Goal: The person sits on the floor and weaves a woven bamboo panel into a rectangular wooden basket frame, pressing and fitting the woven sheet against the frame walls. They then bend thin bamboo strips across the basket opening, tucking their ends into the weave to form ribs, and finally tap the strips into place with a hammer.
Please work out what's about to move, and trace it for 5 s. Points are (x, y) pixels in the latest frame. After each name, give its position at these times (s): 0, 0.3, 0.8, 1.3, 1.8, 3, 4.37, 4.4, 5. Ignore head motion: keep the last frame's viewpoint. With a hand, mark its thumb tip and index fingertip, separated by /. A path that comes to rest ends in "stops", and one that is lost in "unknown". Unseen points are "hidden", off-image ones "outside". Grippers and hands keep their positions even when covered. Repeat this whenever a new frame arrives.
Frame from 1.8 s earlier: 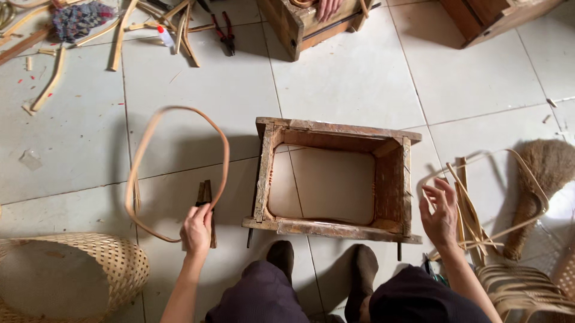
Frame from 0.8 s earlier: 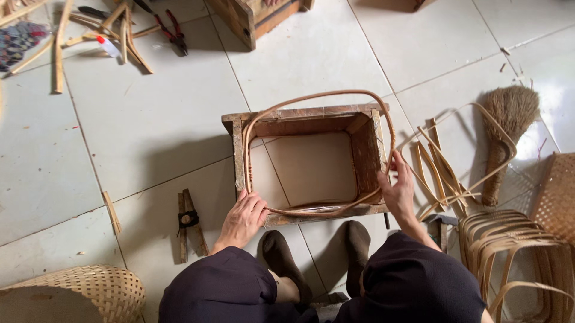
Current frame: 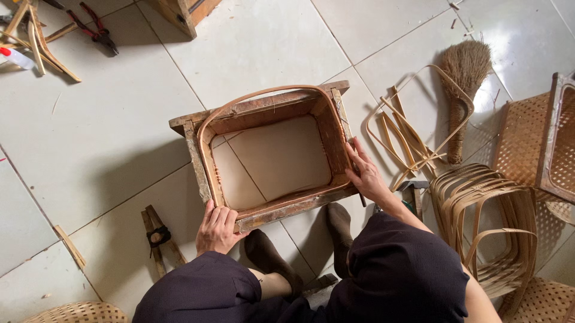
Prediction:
reddish-brown rattan hoop: (274, 151) (273, 149) (276, 154) (266, 166) (268, 171) (270, 180) stops
left hand: (252, 232)/(234, 213) (252, 228)/(233, 214) (250, 226)/(235, 210) (247, 238)/(232, 227) (249, 252)/(236, 237) (201, 175)/(180, 176) (279, 141)/(268, 118) stops
right hand: (346, 172)/(346, 142) (350, 169)/(350, 143) (345, 191)/(339, 179) (340, 204)/(342, 195) (295, 120)/(282, 108) (283, 145)/(269, 133) (332, 140)/(328, 112) (333, 142)/(329, 113) (350, 209)/(342, 196)

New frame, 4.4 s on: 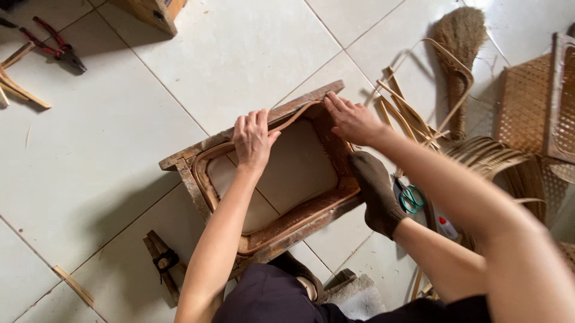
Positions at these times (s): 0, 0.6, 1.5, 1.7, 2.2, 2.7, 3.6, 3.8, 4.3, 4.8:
woven bamboo sleeve: outside outside outside outside outside outside outside outside (31, 165) (301, 173)
left hand: (278, 134)/(263, 111) (278, 130)/(264, 109) (286, 125)/(265, 114) (279, 128)/(264, 107) (221, 224)/(220, 219) (279, 259)/(278, 216) (138, 274)/(86, 298) outside (156, 267)/(164, 235) (268, 268)/(286, 221)
right hand: (335, 127)/(327, 98) (362, 195)/(352, 182) (283, 228)/(279, 227) (289, 231)/(285, 227) (293, 216)/(287, 213) (316, 230)/(299, 207) (265, 123)/(252, 100) (283, 141)/(271, 118) (388, 106)/(401, 84) (314, 114)/(303, 68)

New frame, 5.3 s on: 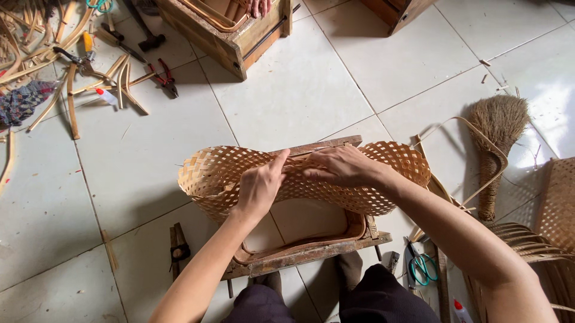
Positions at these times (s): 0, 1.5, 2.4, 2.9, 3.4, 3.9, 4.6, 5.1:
woven bamboo sleeve: (304, 179) (304, 179) (261, 213) (300, 205) (300, 208) (290, 213) stops
left hand: (283, 173)/(285, 150) (165, 190)/(179, 173) (132, 222)/(142, 203) (227, 217)/(218, 193) (233, 215)/(228, 199) (240, 203)/(225, 202) (275, 206)/(276, 201) (289, 207)/(289, 203)
right hand: (308, 177)/(315, 168) (314, 173)/(312, 167) (281, 202)/(271, 196) (313, 198)/(309, 187) (309, 197)/(308, 197) (289, 209)/(291, 208) (307, 211)/(298, 187) (351, 212)/(350, 196)

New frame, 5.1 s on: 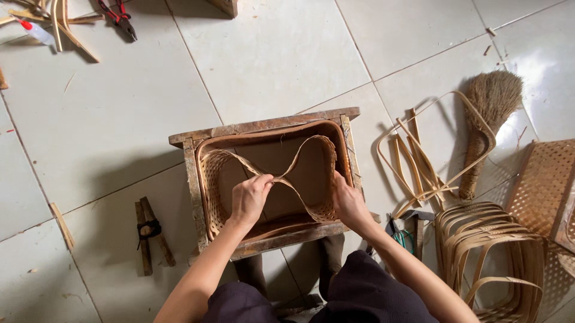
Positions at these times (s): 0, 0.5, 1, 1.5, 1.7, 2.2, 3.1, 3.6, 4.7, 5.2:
left hand: (271, 182)/(271, 178) (295, 209)/(287, 194) (206, 149)/(192, 114) (305, 250)/(295, 211) (293, 257)/(295, 218) (301, 224)/(296, 210) (286, 160)/(277, 118) (282, 148)/(276, 119) (281, 165)/(278, 152) (293, 254)/(298, 216)
right hand: (336, 189)/(336, 172) (334, 181)/(336, 164) (314, 155)/(312, 142) (329, 138)/(324, 110) (334, 137)/(323, 115) (320, 157)/(316, 130) (297, 199)/(293, 189) (252, 197)/(255, 187) (324, 136)/(328, 109) (280, 217)/(268, 210)

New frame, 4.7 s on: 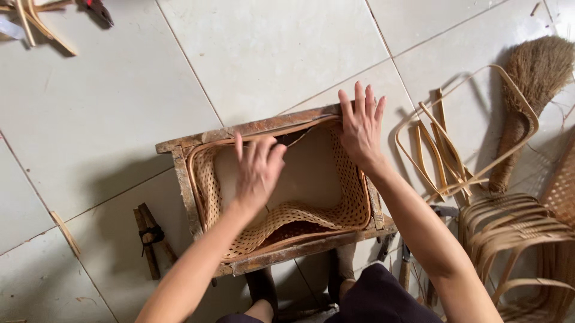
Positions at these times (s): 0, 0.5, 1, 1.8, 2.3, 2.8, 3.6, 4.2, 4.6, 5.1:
woven bamboo sleeve: (279, 187) (280, 187) (280, 187) (280, 187) (277, 190) (274, 191) (277, 193) (277, 194) (277, 195) (273, 199)
left hand: (287, 162)/(283, 149) (303, 257)/(307, 218) (201, 157)/(193, 133) (295, 257)/(297, 220) (288, 244)/(298, 232) (302, 262)/(297, 228) (284, 146)/(269, 118) (282, 142)/(269, 118) (280, 142)/(270, 117) (275, 144)/(265, 122)
right hand: (336, 126)/(340, 95) (289, 213)/(276, 205) (274, 149)/(279, 146) (287, 226)/(274, 219) (284, 235)/(273, 226) (274, 226)/(269, 221) (261, 173)/(256, 167) (257, 161)/(254, 156) (258, 155)/(253, 150) (259, 178)/(249, 171)

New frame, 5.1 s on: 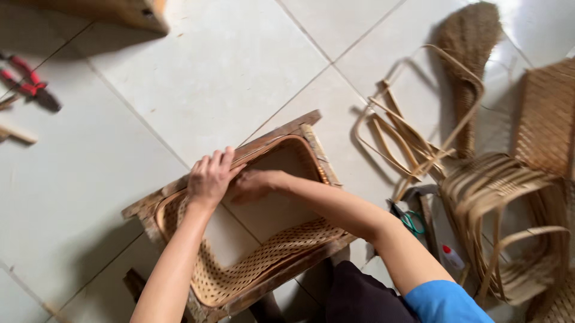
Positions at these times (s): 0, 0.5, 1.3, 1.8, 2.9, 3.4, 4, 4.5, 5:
thin pale rectangular bamboo hoop: (419, 111) (419, 111) (269, 179) (263, 200) (258, 206) (258, 201) (258, 200) (261, 198) (259, 194)
left hand: (244, 167)/(227, 150) (249, 183)/(235, 156) (299, 220)/(301, 214) (303, 234)/(306, 226) (239, 184)/(236, 170) (241, 182)/(236, 164) (240, 165)/(241, 162) (238, 239)/(234, 241) (238, 247)/(229, 242)
right hand: (235, 204)/(224, 200) (374, 151)/(377, 146) (325, 119)/(326, 85) (260, 153)/(263, 151) (309, 149)/(296, 136) (317, 174)/(315, 158) (304, 182)/(291, 160) (277, 226)/(280, 227) (278, 221)/(266, 222)

